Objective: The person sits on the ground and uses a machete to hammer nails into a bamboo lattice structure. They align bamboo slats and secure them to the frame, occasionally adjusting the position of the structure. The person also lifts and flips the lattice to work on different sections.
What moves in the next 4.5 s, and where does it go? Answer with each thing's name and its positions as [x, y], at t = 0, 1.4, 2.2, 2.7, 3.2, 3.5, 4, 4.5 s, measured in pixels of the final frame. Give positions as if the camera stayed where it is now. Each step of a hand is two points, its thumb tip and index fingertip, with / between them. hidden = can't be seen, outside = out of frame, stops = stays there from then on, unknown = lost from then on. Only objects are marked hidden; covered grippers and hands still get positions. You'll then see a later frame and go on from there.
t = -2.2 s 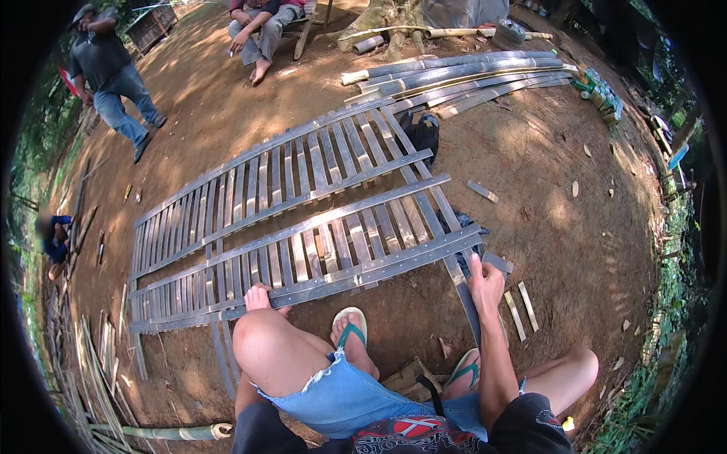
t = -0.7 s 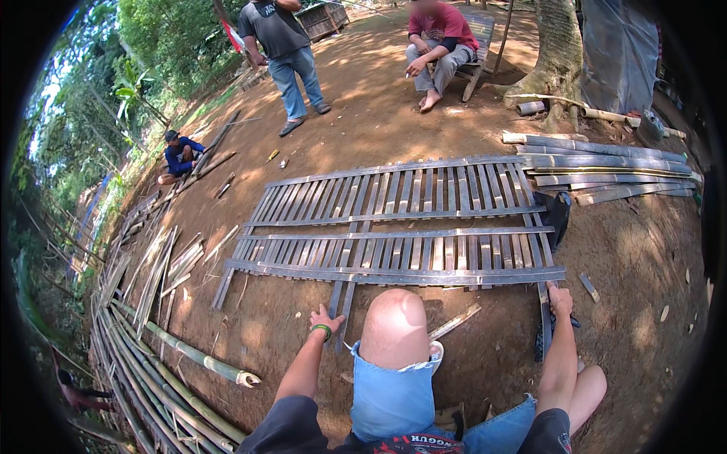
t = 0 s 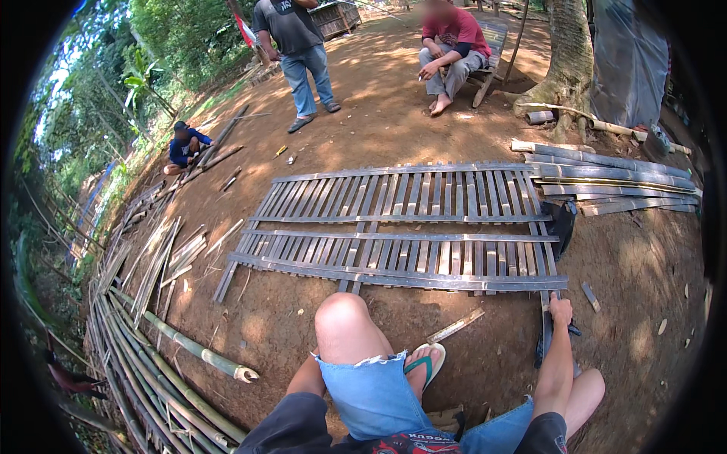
bamboo lattice panel: [392, 227] [385, 234] [378, 239] [375, 239] [382, 238] [379, 231] stops
left hand: [349, 331]/[333, 302] [357, 319]/[343, 292] [351, 334]/[331, 316] [354, 334]/[335, 316] [338, 274]/[325, 262] [425, 252]/[420, 205] [511, 280]/[511, 251] [547, 296]/[552, 267]
right hand: [549, 292]/[559, 305] [540, 302]/[556, 313] [539, 303]/[554, 310] [537, 303]/[551, 308] [536, 308]/[552, 310] [544, 303]/[557, 312] [553, 294]/[561, 306] [558, 292]/[564, 304]

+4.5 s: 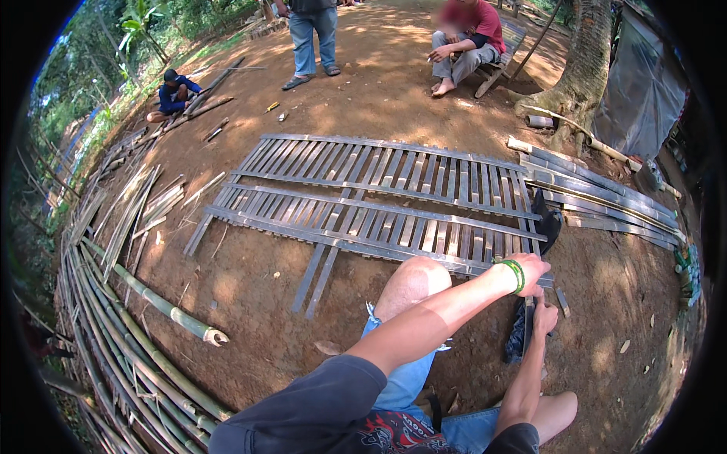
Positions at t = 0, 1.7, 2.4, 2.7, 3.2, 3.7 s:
bamboo lattice panel: [375, 201] [457, 204] [448, 195] [378, 138] [383, 127] [380, 120]
left hand: [536, 295]/[544, 269] [470, 223]/[482, 208] [408, 125]/[431, 116] [456, 78]/[477, 63] [442, 186]/[416, 141] [443, 168]/[414, 135]
right hand: [541, 292]/[544, 304] [625, 265]/[600, 255] [681, 117]/[663, 110] [654, 73]/[642, 81] [634, 63]/[625, 81] [634, 65]/[624, 82]

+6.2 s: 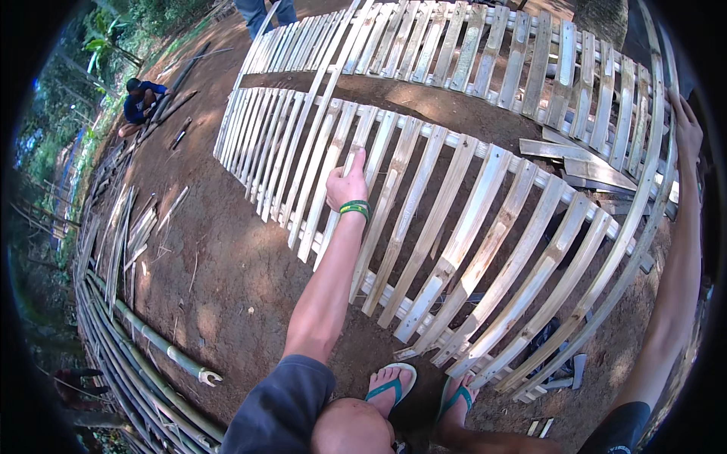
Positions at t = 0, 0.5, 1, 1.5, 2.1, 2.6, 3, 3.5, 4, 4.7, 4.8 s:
bamboo lattice panel: [392, 125] [444, 167] [463, 172] [450, 171] [444, 174] stops
hatchet: [565, 380] [565, 380] [565, 380] [565, 380] [565, 380] [570, 411] [570, 405] [582, 426] [542, 394] [519, 380] [526, 376]
black plastic bag with handles: [571, 232] [571, 232] [571, 232] [620, 259] [666, 304] stops
left hand: [362, 151]/[347, 171] [374, 171]/[354, 192] [370, 163]/[354, 185] [362, 163]/[340, 179] [366, 184]/[349, 188] [371, 247]/[370, 213] [294, 262]/[302, 225] [435, 309]/[451, 242] [463, 367]/[441, 312] unknown
right hand: [675, 94]/[677, 93] [616, 146]/[624, 149] [611, 225]/[613, 217] [666, 267]/[663, 262] [665, 330]/[671, 318] [573, 412]/[569, 418] [569, 405]/[578, 413] [580, 438]/[579, 435] [545, 409]/[544, 407] [524, 401]/[535, 394] [534, 397]/[541, 391]

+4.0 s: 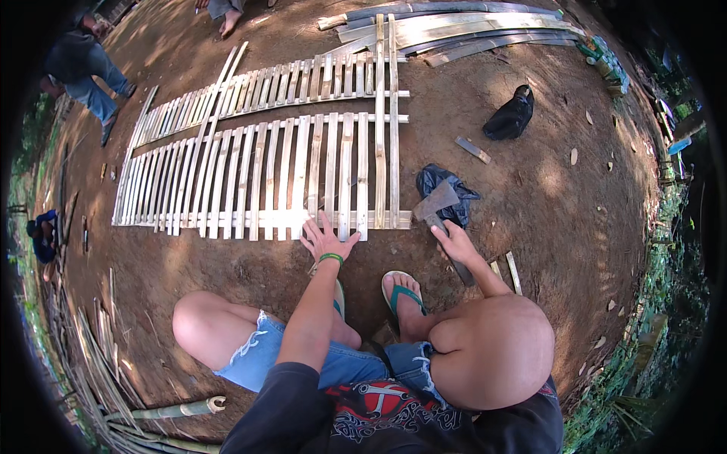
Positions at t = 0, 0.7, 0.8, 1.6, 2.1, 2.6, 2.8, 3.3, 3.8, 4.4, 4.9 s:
hatchet: [443, 227] [415, 217] [415, 210] [410, 209] [417, 210] [408, 225] [411, 222] [396, 208] [392, 193] [391, 216] [411, 183]
right hand: [433, 226]/[439, 229] [415, 231]/[425, 225] [416, 222]/[425, 219] [413, 222]/[423, 214] [414, 225]/[423, 217] [412, 239]/[419, 229] [413, 233]/[421, 224] [397, 216]/[404, 212] [395, 211]/[403, 207] [399, 228]/[404, 217] [412, 193]/[420, 186]

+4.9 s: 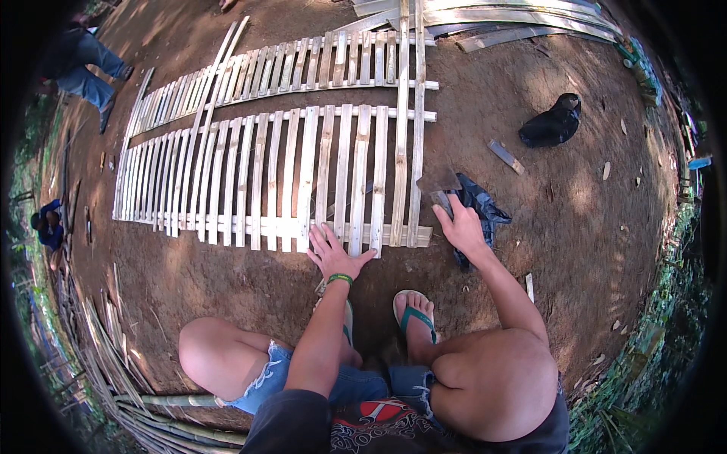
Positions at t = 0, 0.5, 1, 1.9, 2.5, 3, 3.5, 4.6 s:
bamboo lattice panel: [267, 121] [264, 120] [260, 120] [292, 144] [275, 153] stops
hatchet: [441, 201] [485, 148] [485, 148] [485, 148] [485, 148] [524, 121] [475, 145] [369, 280]
left hand: [373, 252]/[320, 224] [337, 243]/[300, 263] [291, 245]/[301, 250] [241, 278]/[252, 297] [156, 270]/[138, 275] [290, 317]/[264, 296] [366, 287]/[328, 294] [320, 270]/[290, 268]
right hand: [439, 209]/[449, 199] [454, 149]/[463, 143] [421, 161]/[421, 159] [393, 228]/[401, 227] [489, 162]/[501, 146] [520, 135]/[530, 134] [468, 137]/[479, 142] [398, 283]/[395, 266]

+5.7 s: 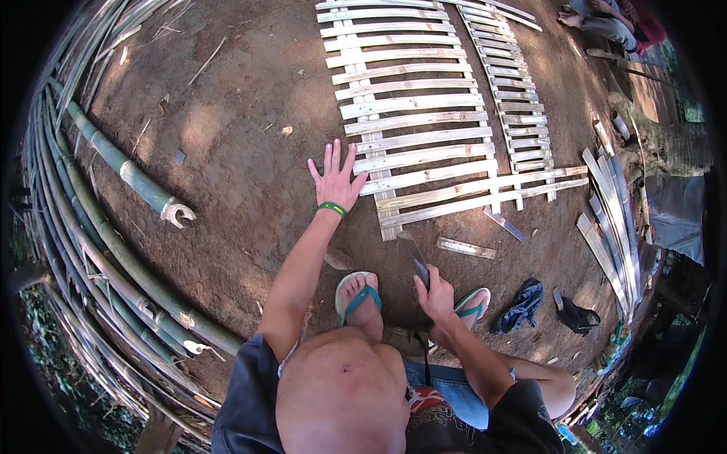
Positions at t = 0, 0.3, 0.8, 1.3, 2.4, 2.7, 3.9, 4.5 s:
hatchet: [417, 261] [501, 257] [518, 255] stops
short split bamboo piece: [467, 247] [467, 247] [458, 249] [417, 227] [432, 233] [425, 234] [373, 195] [373, 195]
left hand: [365, 176]/[351, 147] [362, 195]/[342, 179] [377, 212]/[374, 214] [375, 222]/[370, 212] [392, 218]/[376, 215] [389, 218]/[381, 213] [384, 225]/[378, 214] [375, 219]/[365, 209]
right hand: [418, 279]/[428, 267] [488, 271]/[501, 271] [470, 261]/[476, 246] [421, 237]/[431, 220] [458, 243]/[453, 239] [453, 235]/[448, 234] [413, 226]/[425, 213] [395, 227]/[395, 228]

